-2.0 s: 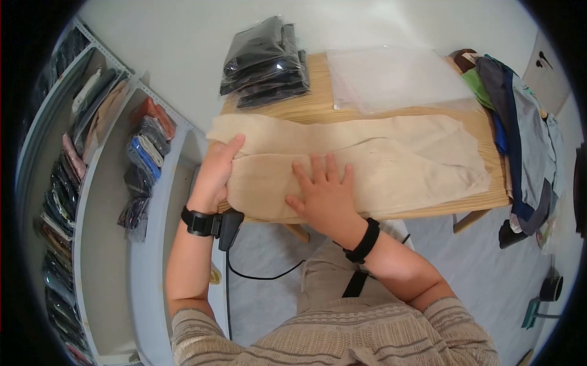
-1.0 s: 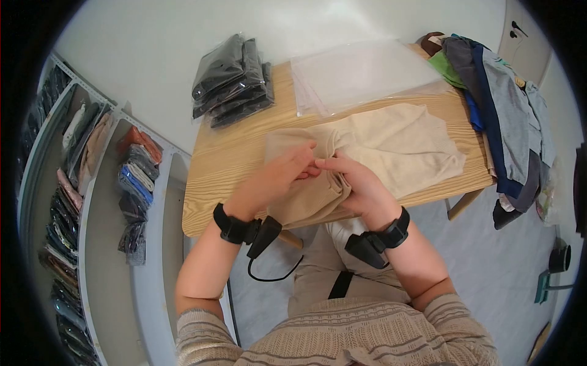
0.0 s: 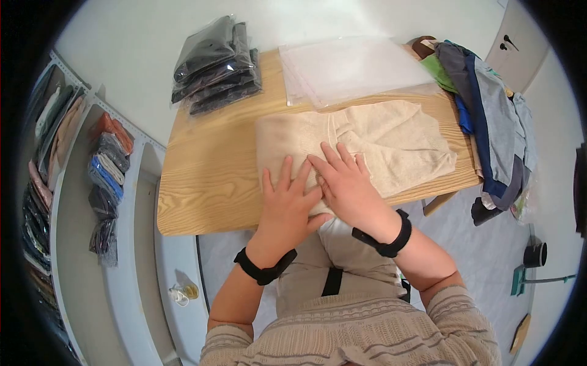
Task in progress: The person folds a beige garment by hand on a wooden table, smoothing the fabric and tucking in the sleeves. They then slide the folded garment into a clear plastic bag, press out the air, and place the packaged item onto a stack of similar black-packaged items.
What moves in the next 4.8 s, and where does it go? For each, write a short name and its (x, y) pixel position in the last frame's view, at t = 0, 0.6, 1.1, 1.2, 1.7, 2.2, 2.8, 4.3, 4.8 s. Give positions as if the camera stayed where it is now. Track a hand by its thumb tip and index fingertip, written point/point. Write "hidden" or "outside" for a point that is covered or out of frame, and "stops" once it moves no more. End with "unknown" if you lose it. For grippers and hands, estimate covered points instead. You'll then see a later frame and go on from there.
beige knit garment: (356, 151) (360, 158) (415, 149) (416, 148) (354, 167) (331, 179) (315, 185) (314, 176) (320, 169)
left hand: (324, 214)/(323, 186) (275, 173)/(281, 161) (421, 128)/(393, 100) (421, 129)/(396, 102) (244, 198)/(240, 171) (282, 231)/(274, 197) (273, 227)/(271, 196) (311, 213)/(295, 190) (247, 217)/(248, 204)
right hand: (322, 181)/(314, 155) (318, 187)/(321, 158) (406, 154)/(382, 141) (405, 155)/(380, 142) (298, 205)/(305, 169) (328, 154)/(328, 139) (288, 173)/(293, 131) (308, 166)/(308, 122) (318, 173)/(316, 131)

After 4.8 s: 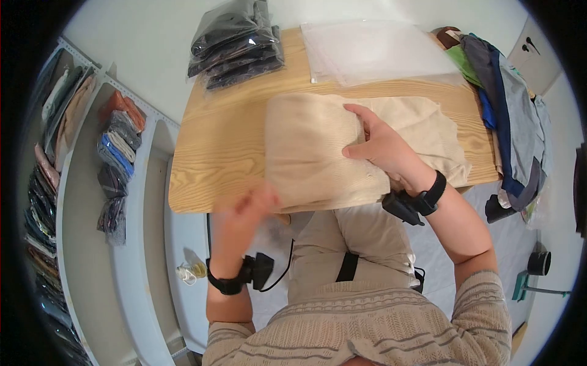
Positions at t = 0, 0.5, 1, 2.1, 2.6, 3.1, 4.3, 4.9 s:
beige knit garment: (347, 149) (368, 149) (415, 136) (395, 129) (380, 168) (382, 179) (379, 136) (362, 139)
left hand: (270, 195)/(270, 182) (283, 154)/(293, 148) (434, 100)/(425, 99) (403, 173)/(399, 131) (347, 204)/(376, 186) (346, 209)/(366, 185) (322, 141)/(341, 137) (359, 214)/(380, 173)
right hand: (345, 153)/(344, 109) (354, 169)/(354, 137) (388, 138)/(369, 126) (422, 153)/(417, 132) (421, 203)/(420, 176) (409, 190)/(434, 152) (401, 69)/(387, 84) (414, 187)/(393, 167)

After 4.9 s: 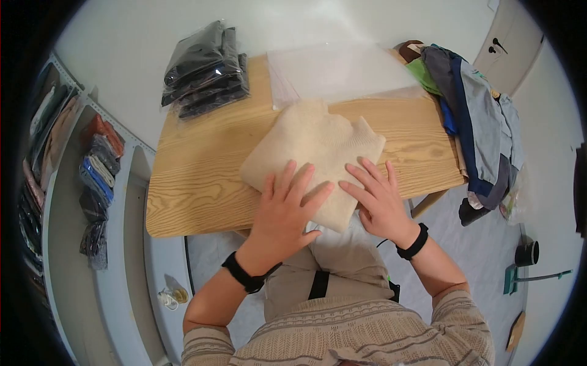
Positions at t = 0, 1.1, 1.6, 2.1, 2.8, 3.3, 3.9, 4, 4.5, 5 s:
beige knit garment: (314, 160) (319, 190) (324, 192) (429, 158) (426, 148) (426, 150) (467, 196) (472, 201) (479, 199) (397, 205)
clear plastic bag: hidden hidden hidden hidden (351, 71) (352, 72) (352, 136) (352, 139) (339, 139) (343, 150)
left hand: (316, 229)/(330, 190) (282, 191)/(282, 177) (287, 192)/(284, 179) (263, 163)/(261, 147) (303, 105)/(299, 109) (307, 114)/(304, 117) (307, 185)/(303, 157) (318, 203)/(313, 173) (339, 214)/(340, 186) (318, 197)/(330, 164)
right hand: (370, 200)/(346, 183) (325, 185)/(306, 159) (332, 205)/(323, 182) (434, 180)/(415, 161) (444, 160)/(422, 144) (445, 160)/(421, 144) (483, 212)/(470, 189) (484, 217)/(471, 194) (482, 225)/(471, 200) (406, 239)/(416, 218)

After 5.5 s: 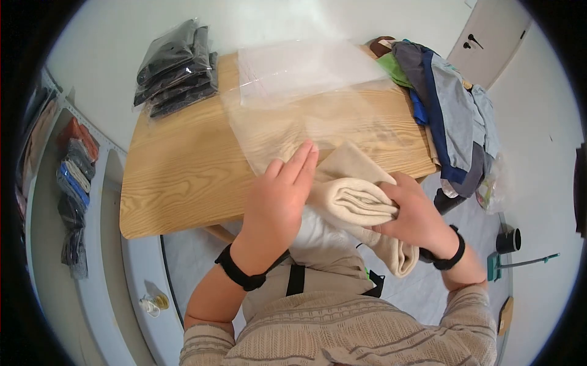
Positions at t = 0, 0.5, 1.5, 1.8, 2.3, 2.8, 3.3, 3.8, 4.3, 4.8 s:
beige knit garment: (362, 201) (336, 162) (301, 150) (300, 143) (315, 149) (271, 131) (271, 117) (260, 148) stops
clear plastic bag: (312, 137) (295, 141) (293, 152) (294, 154) (301, 162) (285, 144) (283, 138) (274, 175) (275, 185) (273, 184)
left hand: (295, 189)/(311, 151) (368, 205)/(398, 168) (333, 228)/(363, 201) (321, 241)/(349, 220) (315, 248)/(339, 235) (318, 248)/(338, 234) (317, 247)/(335, 234) (246, 273)/(271, 265) (215, 232)/(216, 210) (207, 229)/(209, 221)
right hand: (371, 225)/(373, 194) (352, 188)/(351, 168) (326, 135)/(332, 138) (345, 176)/(350, 149) (369, 168)/(357, 166) (312, 132)/(304, 127) (304, 118)/(299, 111) (333, 247)/(315, 238) (351, 185)/(348, 152) (355, 186)/(350, 162)

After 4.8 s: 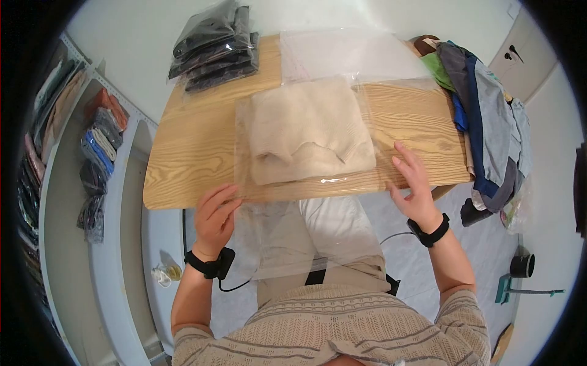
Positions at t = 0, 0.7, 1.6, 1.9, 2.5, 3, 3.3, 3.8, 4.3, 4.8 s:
clear plastic bag: (310, 171) (308, 172) (302, 171) (300, 171) (303, 143) (305, 143) (308, 141) (305, 137) (309, 133) (309, 133)
left hand: (235, 209)/(239, 201) (238, 209)/(237, 200) (241, 207)/(233, 203) (234, 211)/(231, 197) (220, 175)/(231, 188) (213, 162)/(227, 178) (226, 153)/(235, 175) (230, 153)/(236, 172) (253, 162)/(252, 133) (287, 155)/(297, 123)
right hand: (392, 184)/(391, 159) (389, 193)/(387, 181) (374, 185)/(378, 167) (381, 184)/(378, 177) (387, 166)/(379, 174) (390, 146)/(379, 166) (388, 139)/(380, 163) (390, 150)/(399, 129) (300, 160)/(299, 131) (323, 155)/(314, 127)

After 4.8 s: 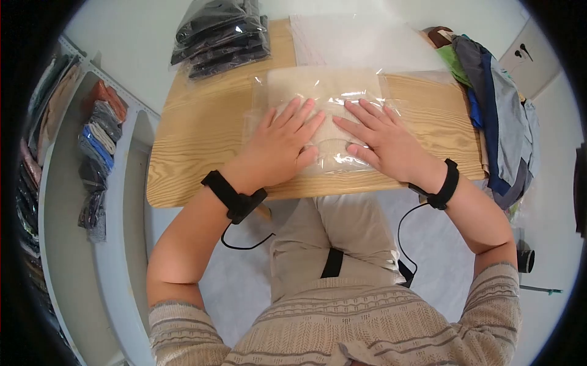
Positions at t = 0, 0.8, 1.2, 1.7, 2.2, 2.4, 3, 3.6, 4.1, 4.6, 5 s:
beige knit garment: (326, 119) (326, 119) (326, 119) (326, 119) (326, 119) (326, 119) (326, 119) (326, 119) (331, 129) (330, 125) (345, 132)
clear plastic bag: (326, 121) (326, 121) (326, 121) (326, 121) (326, 121) (326, 121) (326, 121) (326, 121) (331, 130) (331, 127) (346, 132)
left hand: (309, 149)/(321, 114) (313, 131)/(321, 90) (311, 134)/(319, 95) (311, 130)/(318, 93) (312, 131)/(320, 94) (312, 134)/(320, 96) (317, 150)/(327, 105) (313, 152)/(322, 109) (298, 171)/(326, 122) (275, 179)/(291, 149) (242, 139)/(245, 117)
right hand: (350, 150)/(339, 119) (354, 127)/(337, 106) (352, 122)/(337, 107) (349, 119)/(336, 105) (349, 119)/(336, 105) (350, 125)/(338, 109) (361, 142)/(345, 121) (365, 140)/(348, 115) (388, 181)/(374, 145) (385, 179)/(387, 137) (432, 140)/(448, 100)

